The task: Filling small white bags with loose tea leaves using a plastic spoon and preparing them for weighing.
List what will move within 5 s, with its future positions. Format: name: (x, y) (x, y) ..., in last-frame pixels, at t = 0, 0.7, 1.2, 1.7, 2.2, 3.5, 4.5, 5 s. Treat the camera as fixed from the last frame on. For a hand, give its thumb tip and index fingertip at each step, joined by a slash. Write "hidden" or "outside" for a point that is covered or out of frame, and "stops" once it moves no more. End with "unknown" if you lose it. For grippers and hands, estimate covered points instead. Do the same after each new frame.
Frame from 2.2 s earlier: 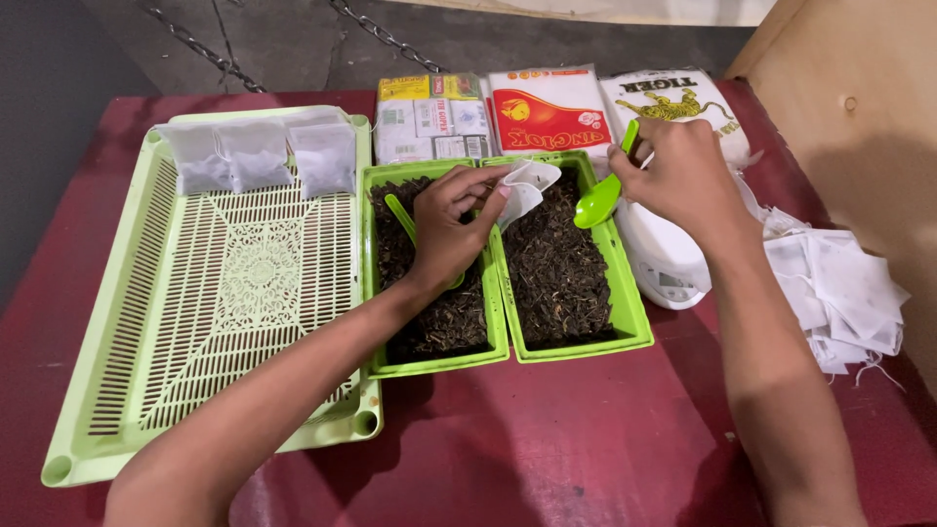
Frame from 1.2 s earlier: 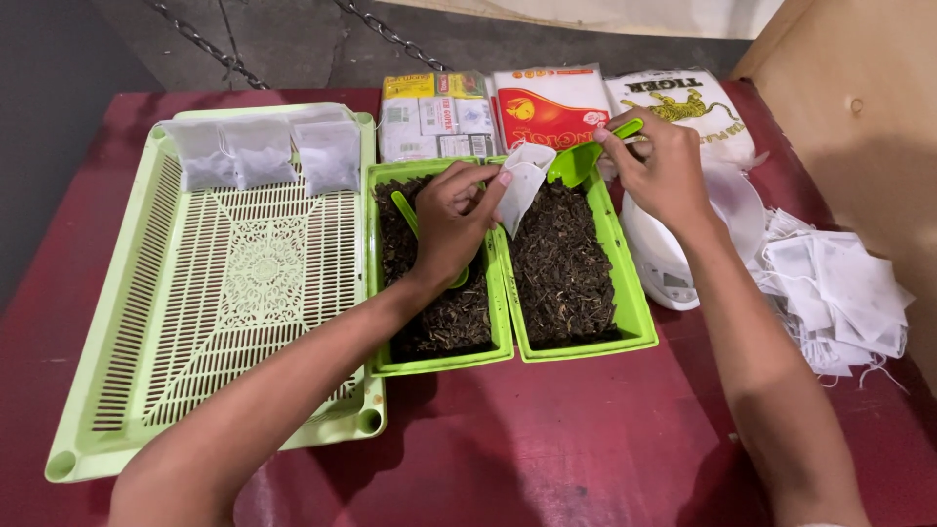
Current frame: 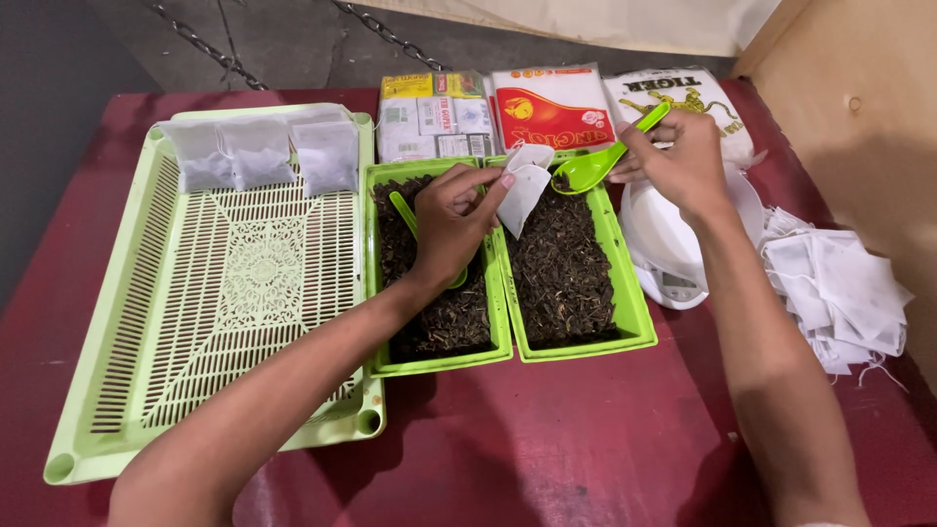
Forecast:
green plastic spoon: (605, 157) (633, 138) (598, 150) (560, 146) (527, 138) (607, 111) (571, 171) (578, 170)
small white tea bag: (524, 187) (534, 198) (531, 202) (530, 198) (513, 186) (517, 179) (507, 177) (509, 175)
left hand: (509, 179)/(505, 167) (521, 196)/(519, 181) (525, 207)/(528, 189) (525, 207)/(527, 192) (511, 191)/(504, 174) (501, 175)/(497, 178) (483, 170)/(490, 163) (487, 172)/(488, 165)
right hand: (619, 137)/(619, 144) (650, 97)/(646, 109) (606, 114)/(617, 138) (559, 118)/(589, 155) (519, 141)/(533, 131) (621, 89)/(631, 98) (578, 143)/(591, 172) (590, 143)/(591, 152)

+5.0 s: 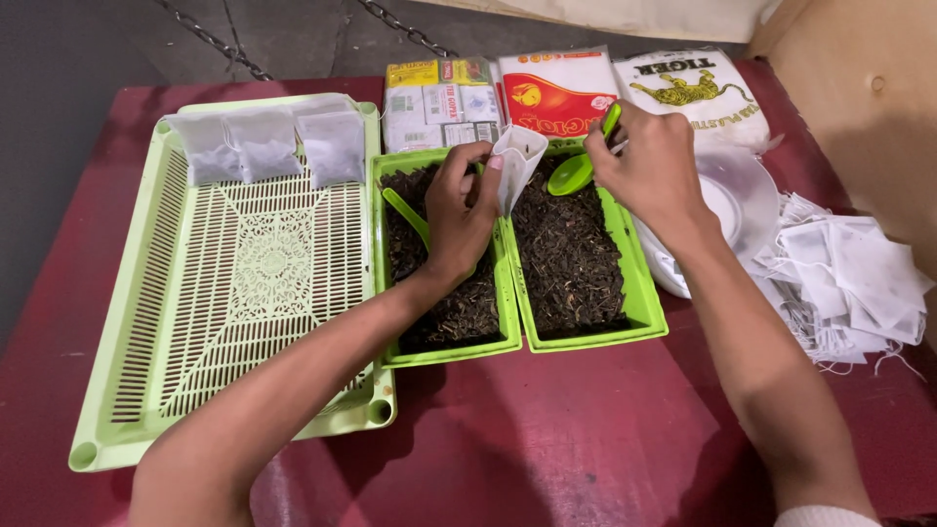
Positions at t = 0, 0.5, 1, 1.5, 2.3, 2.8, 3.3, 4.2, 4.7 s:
green plastic spoon: (587, 157) (576, 150) (561, 154) (557, 151) (568, 153) (627, 111) (612, 111) (581, 125) (540, 167)
small white tea bag: (517, 164) (513, 164) (512, 164) (510, 162) (498, 154) (529, 176) (534, 183) (485, 147) (488, 149)
left hand: (495, 161)/(495, 153) (487, 156)/(492, 150) (485, 157)/(493, 152) (484, 157)/(491, 151) (476, 153)/(480, 147) (514, 172)/(510, 161) (518, 174)/(517, 165) (463, 149)/(459, 139) (462, 152)/(463, 142)
right hand: (600, 129)/(601, 138) (585, 134)/(592, 145) (563, 143)/(569, 145) (562, 142)/(560, 141) (582, 134)/(572, 135) (643, 79)/(639, 91) (632, 77)/(634, 104) (591, 126)/(586, 119) (563, 162)/(545, 151)

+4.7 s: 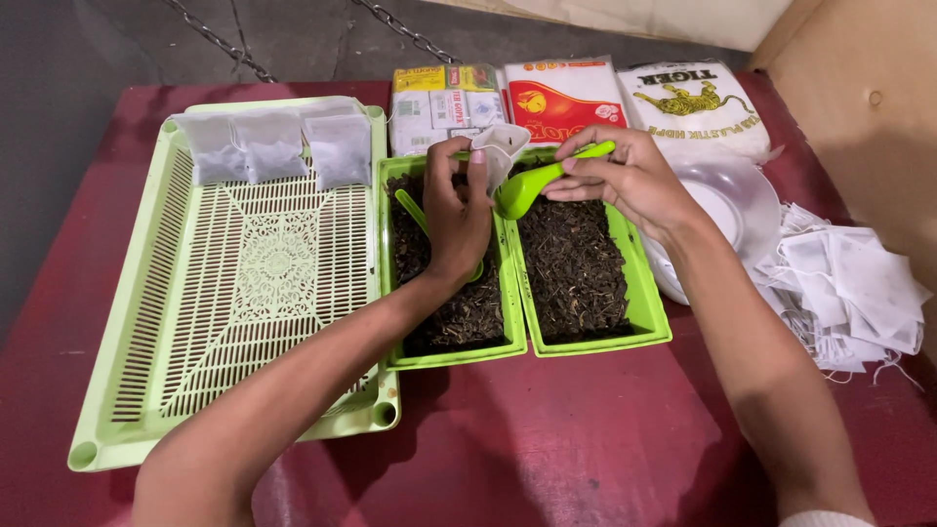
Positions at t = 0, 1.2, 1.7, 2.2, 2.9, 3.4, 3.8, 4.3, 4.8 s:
green plastic spoon: (548, 173) (571, 158) (610, 132) (592, 211) (634, 142) (615, 161) stops
small white tea bag: (498, 154) (511, 163) (514, 167) (516, 167) (526, 171) (522, 175) (529, 183) (533, 178) (540, 180)
left hand: (473, 156)/(472, 147) (484, 158)/(489, 154) (489, 159)/(492, 157) (492, 160)/(493, 158) (505, 161)/(503, 158) (500, 159)/(499, 160) (505, 166)/(506, 160) (511, 167)/(507, 164) (518, 178)/(519, 170)
right hand: (571, 168)/(553, 158) (600, 153)/(580, 147) (616, 120)/(615, 124) (589, 207)/(592, 205) (643, 117)/(659, 125) (629, 133)/(644, 152) (623, 154)/(631, 163) stops

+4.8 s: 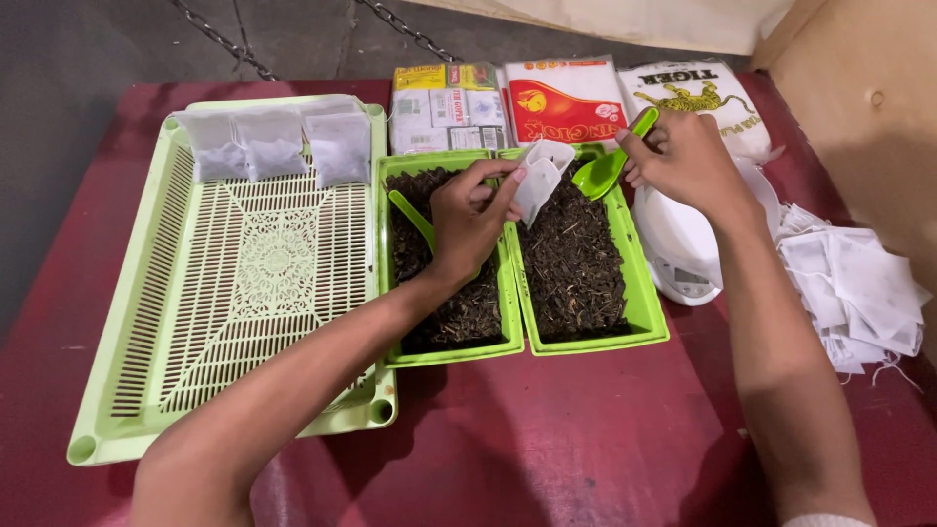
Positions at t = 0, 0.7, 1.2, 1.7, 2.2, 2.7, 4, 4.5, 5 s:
green plastic spoon: (615, 158) (615, 160) (632, 148) (657, 124) (641, 145) (594, 166) (634, 190) (620, 182) (647, 154)
small white tea bag: (539, 179) (542, 185) (546, 187) (547, 191) (554, 202) (550, 197) (538, 188) stops
left hand: (517, 177)/(518, 169) (522, 176)/(522, 161) (531, 181)/(531, 167) (533, 184)/(530, 171) (542, 202)/(545, 190) (546, 204)/(554, 192) (523, 177)/(519, 173) (517, 175)/(516, 169) (531, 183)/(527, 169)
right hand: (627, 157)/(627, 167) (626, 161)/(626, 171) (640, 123)/(644, 141) (676, 92)/(662, 108) (653, 112)/(649, 137) (599, 153)/(600, 161) (631, 163)/(668, 174) (630, 161)/(635, 177) (653, 128)/(654, 137)

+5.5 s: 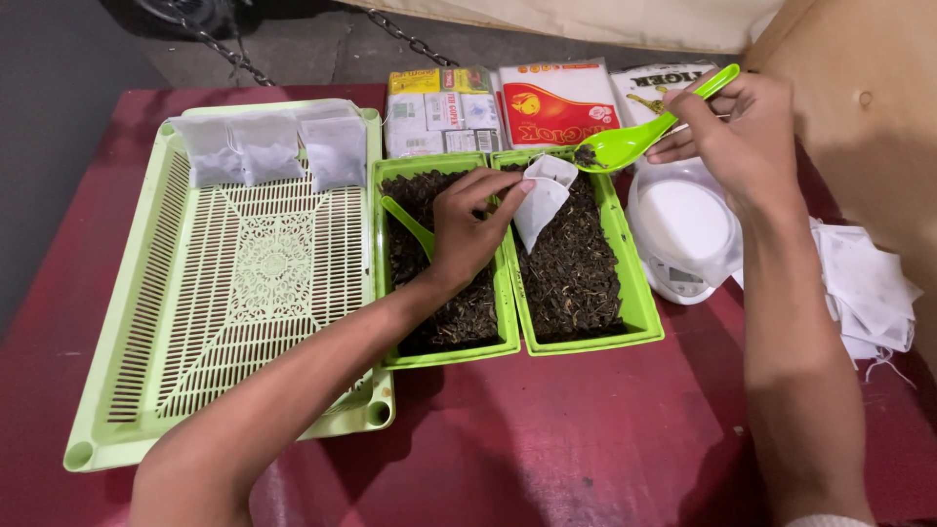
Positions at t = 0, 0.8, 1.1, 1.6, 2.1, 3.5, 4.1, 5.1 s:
green plastic spoon: (649, 132) (585, 155) (585, 152) (641, 148) (632, 245) (619, 194) (605, 242) (610, 215)
right hand: (666, 100)/(658, 111) (590, 151)/(599, 146) (594, 152)/(596, 146) (660, 121)/(646, 110) (615, 215)/(619, 230) (605, 160)/(622, 179) (577, 227)/(625, 229) (600, 197)/(609, 200)

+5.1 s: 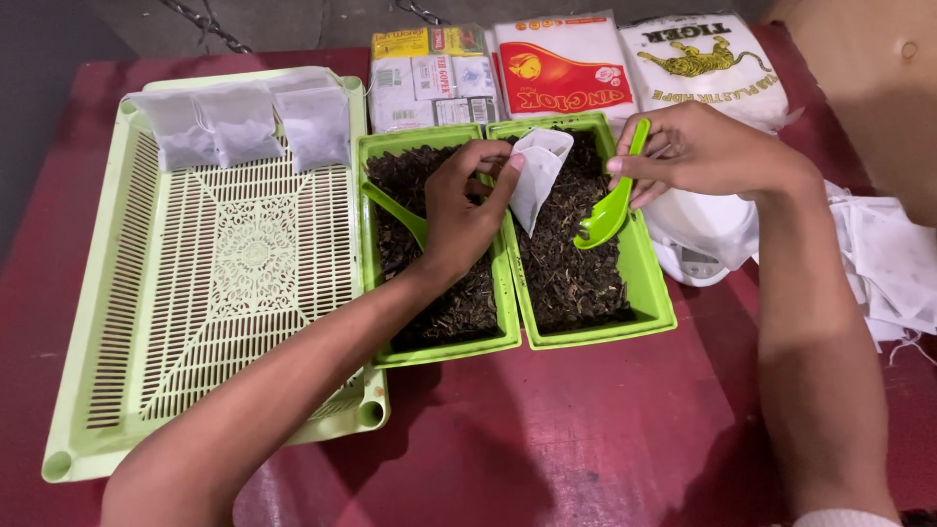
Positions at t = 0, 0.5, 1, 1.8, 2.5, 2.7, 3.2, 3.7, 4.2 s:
green plastic spoon: (619, 193) (642, 152) (668, 86) (617, 108) (639, 101) (634, 127) (645, 174) (624, 173) (639, 161)
right hand: (609, 173)/(618, 175) (649, 127)/(655, 130) (692, 49)/(707, 51) (618, 113)/(638, 102) (642, 92)/(665, 82) (635, 120)/(664, 107) (624, 151)/(668, 142) (608, 157)/(652, 155) (632, 144)/(647, 147)

